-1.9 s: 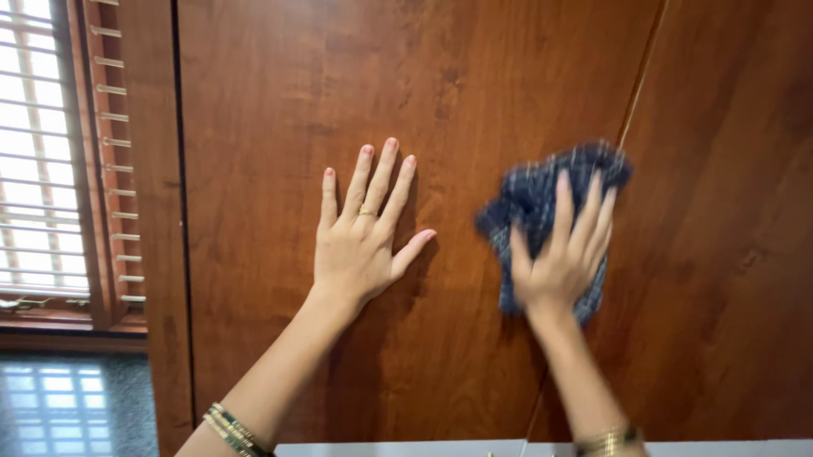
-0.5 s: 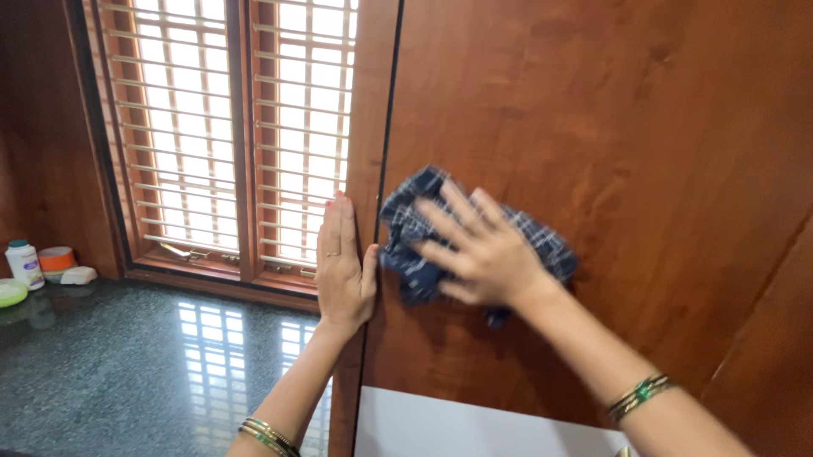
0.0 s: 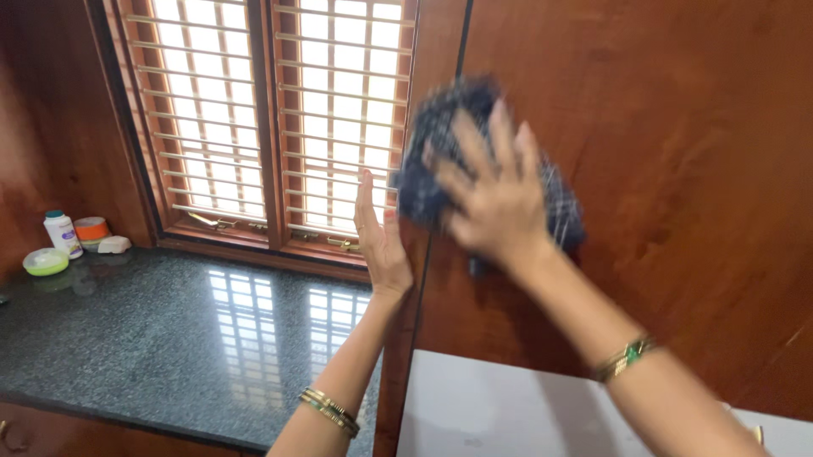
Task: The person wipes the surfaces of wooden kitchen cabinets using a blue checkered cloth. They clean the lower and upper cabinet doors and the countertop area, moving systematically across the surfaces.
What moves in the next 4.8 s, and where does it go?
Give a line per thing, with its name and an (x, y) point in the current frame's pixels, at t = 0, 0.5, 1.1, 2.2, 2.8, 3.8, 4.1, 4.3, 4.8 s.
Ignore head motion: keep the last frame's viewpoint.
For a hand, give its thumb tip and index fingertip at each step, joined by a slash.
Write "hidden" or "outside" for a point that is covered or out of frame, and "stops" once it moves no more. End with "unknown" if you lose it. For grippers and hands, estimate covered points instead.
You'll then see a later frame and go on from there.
blue checkered cloth: (480, 175) (518, 92) (770, 243) (692, 371) (695, 363) (561, 224) (545, 307) (577, 179) (461, 330)
left hand: (389, 208)/(364, 172) (395, 224)/(374, 180) (451, 237)/(413, 189) (555, 295)/(556, 247) (553, 290)/(543, 241) (428, 348)/(392, 264) (413, 356)/(395, 278) (415, 358)/(397, 278) (387, 372)/(345, 284)
right hand: (439, 200)/(427, 157) (472, 81)/(499, 30) (750, 221)/outside (642, 354)/(713, 323) (642, 349)/(709, 313) (505, 233)/(556, 184) (512, 319)/(515, 269) (511, 177)/(576, 120) (437, 360)/(417, 324)

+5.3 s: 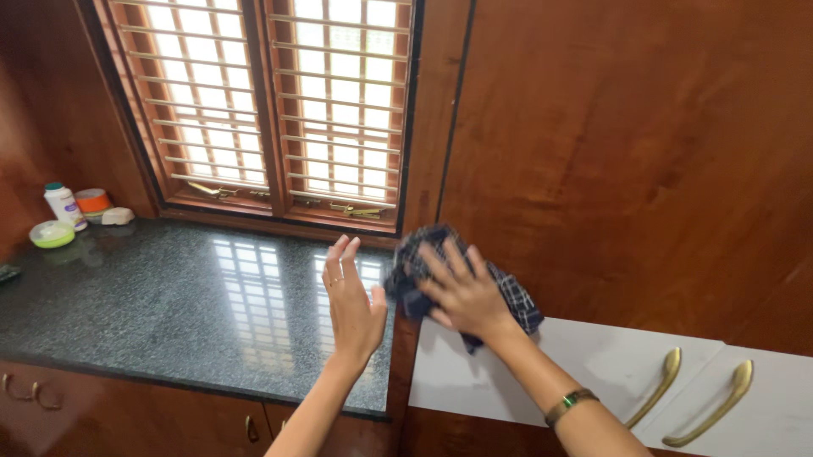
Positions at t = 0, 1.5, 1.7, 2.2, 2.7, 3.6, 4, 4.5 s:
blue checkered cloth: (455, 284) (653, 364) (706, 289) (620, 389) (602, 436) (646, 433) (683, 366) (566, 422)
left hand: (374, 284)/(356, 240) (552, 306)/(546, 266) (548, 310)/(541, 271) stops
right hand: (426, 306)/(411, 268) (625, 373)/(671, 324) (654, 286)/(730, 254) (621, 402)/(644, 365) (600, 436)/(604, 412) outside/(634, 438) (691, 395)/(689, 361) (542, 436)/(559, 407)

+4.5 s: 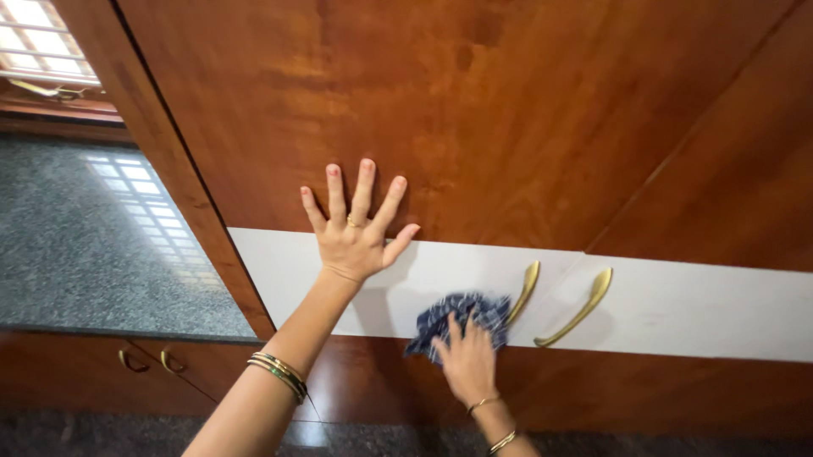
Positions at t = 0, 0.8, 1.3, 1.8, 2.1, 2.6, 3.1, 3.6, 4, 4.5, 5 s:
blue checkered cloth: (460, 324) (483, 215) (434, 247) (371, 312) (315, 193) (316, 287) (343, 330) (386, 287) (466, 278) (474, 329) (428, 356)
left hand: (416, 220)/(400, 175) (267, 265)/(209, 198) (258, 271)/(218, 201) (262, 283)/(244, 208) (262, 279)/(229, 212) (200, 308)/(189, 253) (216, 301)/(214, 246) (278, 286)/(283, 236) (304, 281)/(315, 237) (386, 287)/(395, 243) (386, 278)/(392, 243)
right hand: (435, 339)/(455, 311) (394, 226)/(458, 190) (408, 271)/(423, 218) (357, 321)/(310, 300) (327, 188)/(296, 166) (298, 289)/(279, 282) (323, 339)/(299, 332) (386, 282)/(365, 274) (474, 284)/(454, 260) (464, 335)/(490, 307) (417, 359)/(402, 343)

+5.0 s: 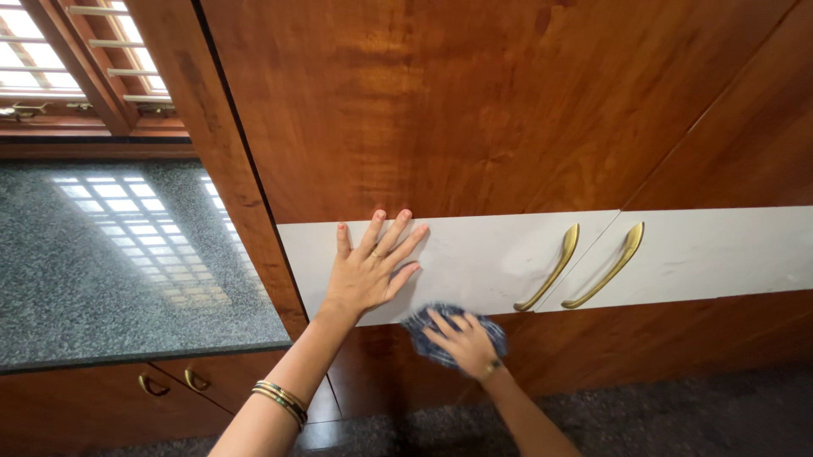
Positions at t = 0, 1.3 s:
blue checkered cloth: (453, 334) (409, 329)
right hand: (443, 338)/(426, 326) (417, 327)/(452, 316)

